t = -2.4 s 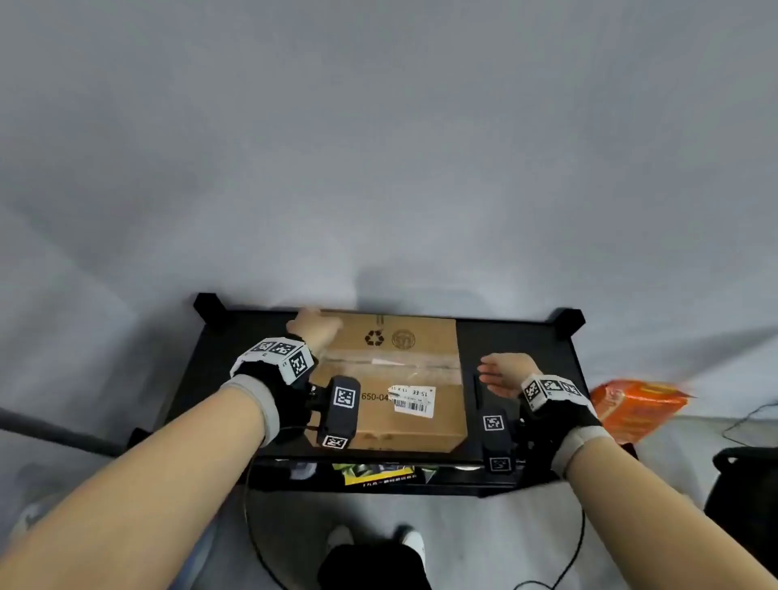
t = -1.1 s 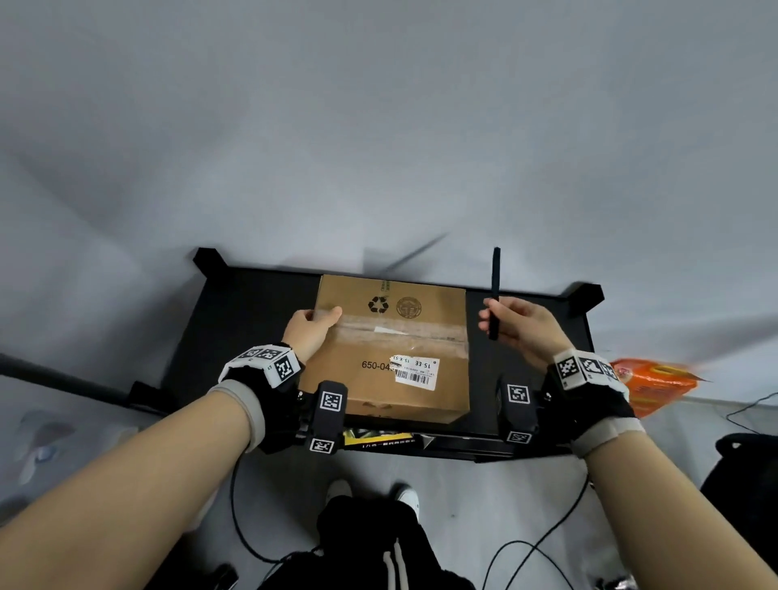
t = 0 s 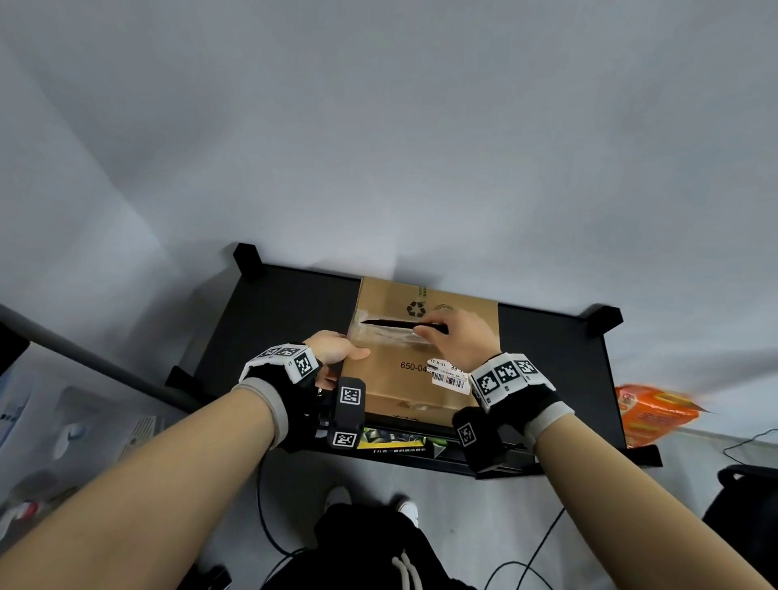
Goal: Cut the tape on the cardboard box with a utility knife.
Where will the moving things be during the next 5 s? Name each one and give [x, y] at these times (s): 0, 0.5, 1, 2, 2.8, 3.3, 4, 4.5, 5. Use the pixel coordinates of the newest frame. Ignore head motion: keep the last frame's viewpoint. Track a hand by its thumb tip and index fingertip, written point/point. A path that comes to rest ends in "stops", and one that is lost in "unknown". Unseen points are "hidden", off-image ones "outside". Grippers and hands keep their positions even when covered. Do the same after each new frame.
black utility knife: [405, 324] [396, 321] [402, 323] [547, 343] [407, 322] [401, 322] [392, 318] [416, 325] [481, 342]
left hand: [371, 356]/[360, 354] [371, 356]/[353, 346] [368, 357]/[353, 350] [368, 354]/[352, 349] [386, 359]/[355, 346] [381, 358]/[353, 349] [386, 359]/[351, 344] [385, 360]/[362, 365] [381, 352]/[361, 355]
right hand: [417, 323]/[415, 327] [404, 320]/[404, 325] [419, 326]/[419, 339] [560, 345]/[564, 355] [425, 316]/[428, 335] [418, 316]/[424, 331] [408, 314]/[416, 328] [433, 319]/[446, 331] [498, 342]/[505, 355]

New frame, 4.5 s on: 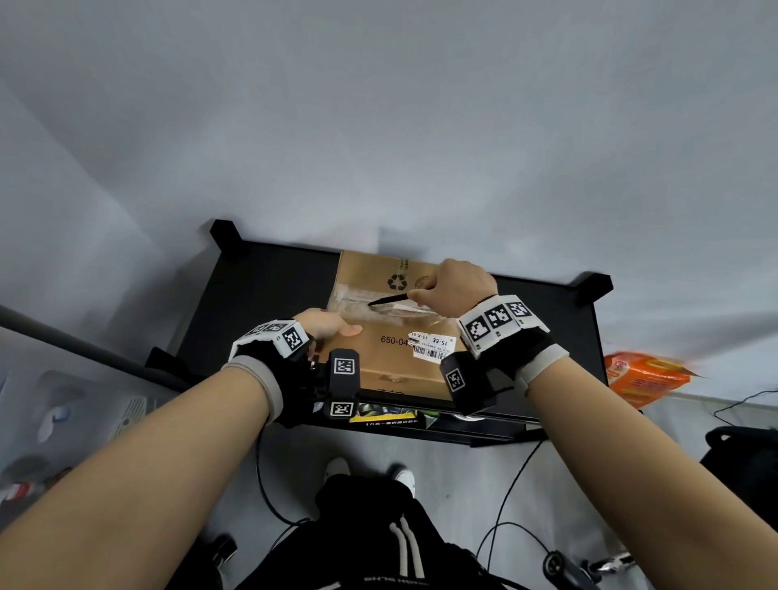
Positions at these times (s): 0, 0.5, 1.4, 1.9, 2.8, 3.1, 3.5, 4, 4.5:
black utility knife: [395, 298] [464, 314] [525, 333] [521, 326] [564, 317] [453, 285] [306, 245] [302, 294] [295, 301]
left hand: [366, 335]/[345, 341] [362, 327]/[343, 330] [457, 321]/[449, 316] [456, 353]/[441, 316] [459, 338]/[444, 314] [458, 280]/[469, 302] [323, 254]/[319, 278] [288, 293]/[302, 301] [283, 297]/[294, 307]
right hand: [413, 292]/[427, 303] [480, 313]/[487, 326] [535, 336]/[537, 363] [531, 327]/[532, 354] [574, 333]/[571, 353] [457, 296]/[448, 314] [389, 286]/[384, 300] [398, 311]/[418, 295] [401, 317]/[432, 299]

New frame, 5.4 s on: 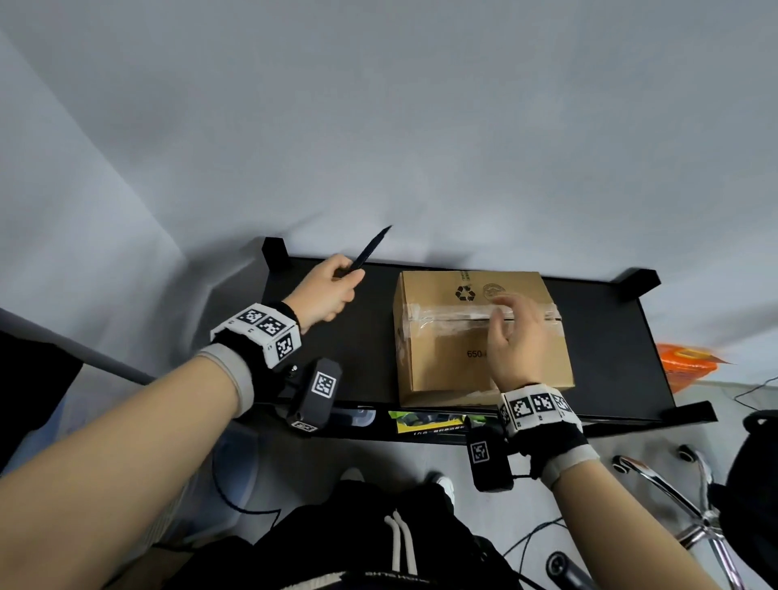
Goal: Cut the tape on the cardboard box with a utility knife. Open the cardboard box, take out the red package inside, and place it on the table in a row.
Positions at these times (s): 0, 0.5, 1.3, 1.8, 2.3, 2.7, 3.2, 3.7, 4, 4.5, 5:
black utility knife: [365, 254] [511, 261] [590, 280] [605, 312] [569, 356] [601, 368] hidden hidden hidden hidden hidden
cardboard box: [480, 337] [480, 337] [480, 337] [480, 337] [480, 337] [504, 328] [512, 324] [499, 344] [499, 343] [496, 336] [500, 329]
left hand: [360, 270]/[357, 279] [484, 246]/[499, 291] [443, 296]/[398, 272] [459, 285]/[407, 270] [434, 281]/[417, 287] [448, 276]/[439, 280] [487, 355]/[470, 329] [464, 315]/[438, 285] [494, 336]/[436, 279] [492, 327]/[443, 271] [421, 278]/[429, 279]
right hand: [498, 310]/[494, 299] [478, 272]/[471, 301] [594, 288]/[602, 321] [601, 329]/[595, 326] [580, 350]/[577, 357] [575, 299]/[560, 313] [578, 364]/[570, 352] [543, 411]/[551, 382] [544, 366]/[563, 365] [521, 349]/[553, 293] [594, 318]/[573, 309]

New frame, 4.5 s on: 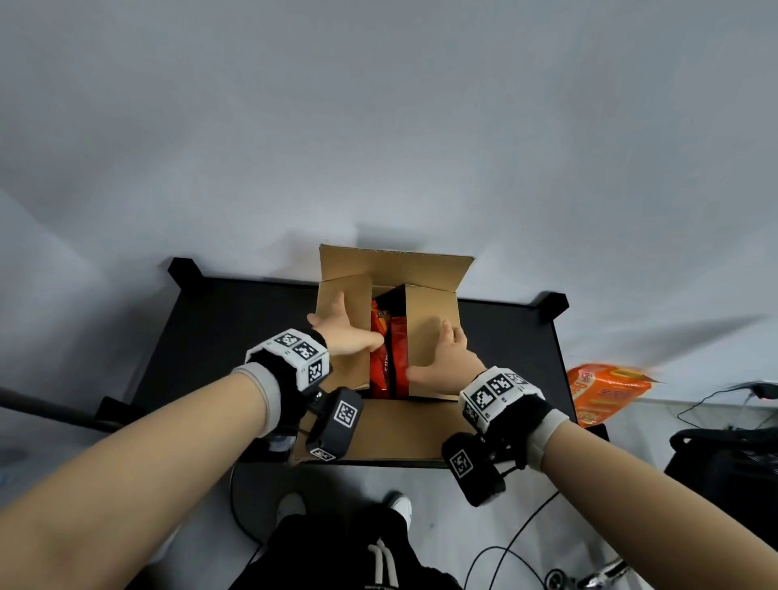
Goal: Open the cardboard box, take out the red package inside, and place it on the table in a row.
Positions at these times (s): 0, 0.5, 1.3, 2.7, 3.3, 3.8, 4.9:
red instant noodle packet: hidden [435, 351] [435, 351] [444, 349] [374, 244] [216, 251] [223, 268]
left hand: [373, 353]/[337, 295] [303, 303]/[315, 304] [333, 339]/[304, 335] [359, 296]/[361, 284] [341, 245]/[342, 214] [192, 260]/[189, 241] [195, 269]/[191, 257]
right hand: [405, 374]/[446, 318] [472, 344]/[458, 334] [458, 370]/[464, 360] [441, 343]/[450, 341] [426, 194]/[421, 206] [405, 358]/[420, 367] [389, 361]/[408, 354]

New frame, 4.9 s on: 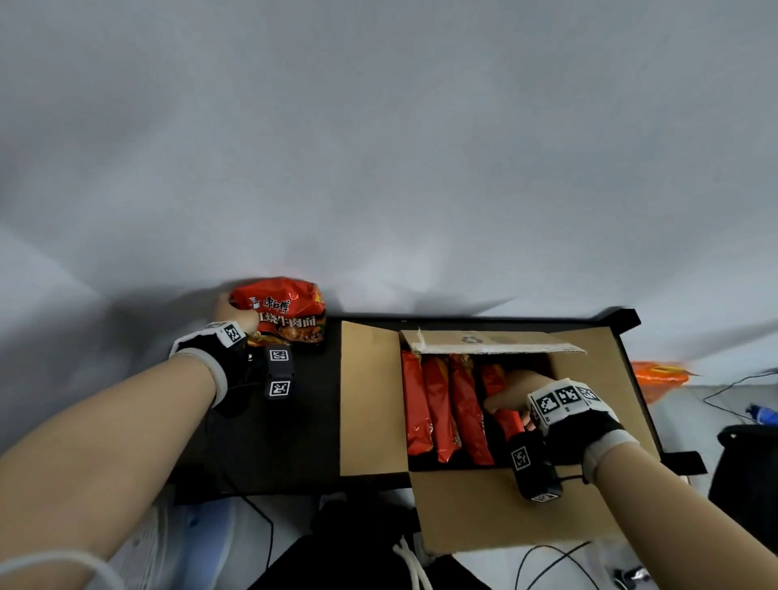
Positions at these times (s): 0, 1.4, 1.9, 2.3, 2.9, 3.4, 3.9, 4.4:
red instant noodle packet: [503, 405] [430, 262] [390, 289] [378, 306] [373, 307] stops
red instant noodle packet: [469, 411] [469, 411] [469, 411] [469, 411] [469, 411] [506, 404] [594, 294] [476, 285]
left hand: [253, 318]/[244, 303] [402, 256]/[389, 218] [367, 271]/[364, 254] [352, 290]/[349, 286] [347, 300]/[343, 285] [376, 262]/[384, 264] [518, 270]/[506, 279] [422, 359]/[444, 346]
right hand: [488, 414]/[503, 402] [471, 236]/[466, 213] [469, 278]/[466, 268] [492, 329]/[495, 353] [466, 409]/[486, 420] [506, 406]/[512, 381] [616, 285]/[606, 274] [485, 266]/[480, 252]

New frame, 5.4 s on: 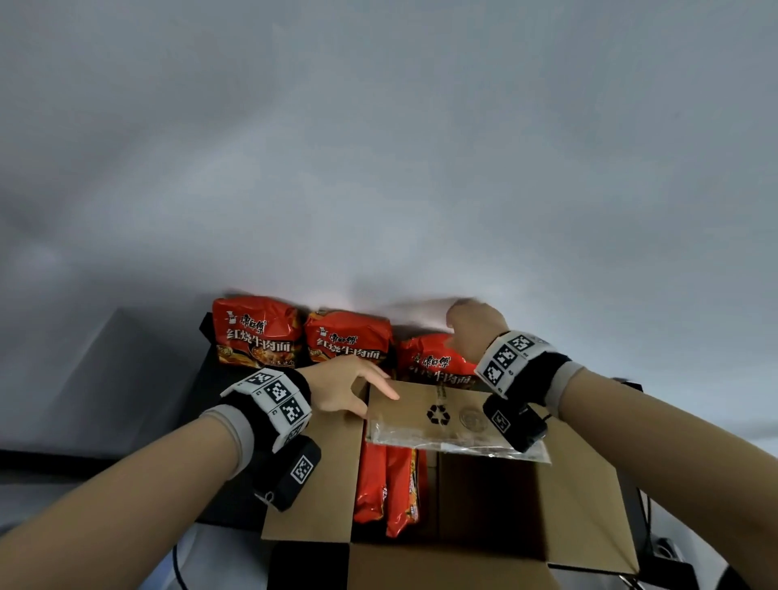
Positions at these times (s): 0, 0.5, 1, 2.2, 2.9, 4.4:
cardboard box: [447, 487] [444, 487] [445, 480] [433, 516] [425, 508] [421, 507]
red instant noodle packet: [404, 489] [404, 489] [443, 465] [533, 380] [581, 406] [581, 406]
red instant noodle packet: [371, 480] [371, 480] [371, 480] [371, 480] [371, 480] [716, 396]
left hand: [368, 410]/[398, 396] [380, 369]/[377, 386] [380, 362]/[386, 370] [356, 406]/[394, 413] [386, 408]/[372, 399] [355, 398]/[364, 407]
right hand: [450, 335]/[453, 325] [406, 480]/[433, 500] [442, 477]/[454, 453] [553, 374]/[544, 369] [601, 362]/[604, 391] [757, 407]/[734, 372]

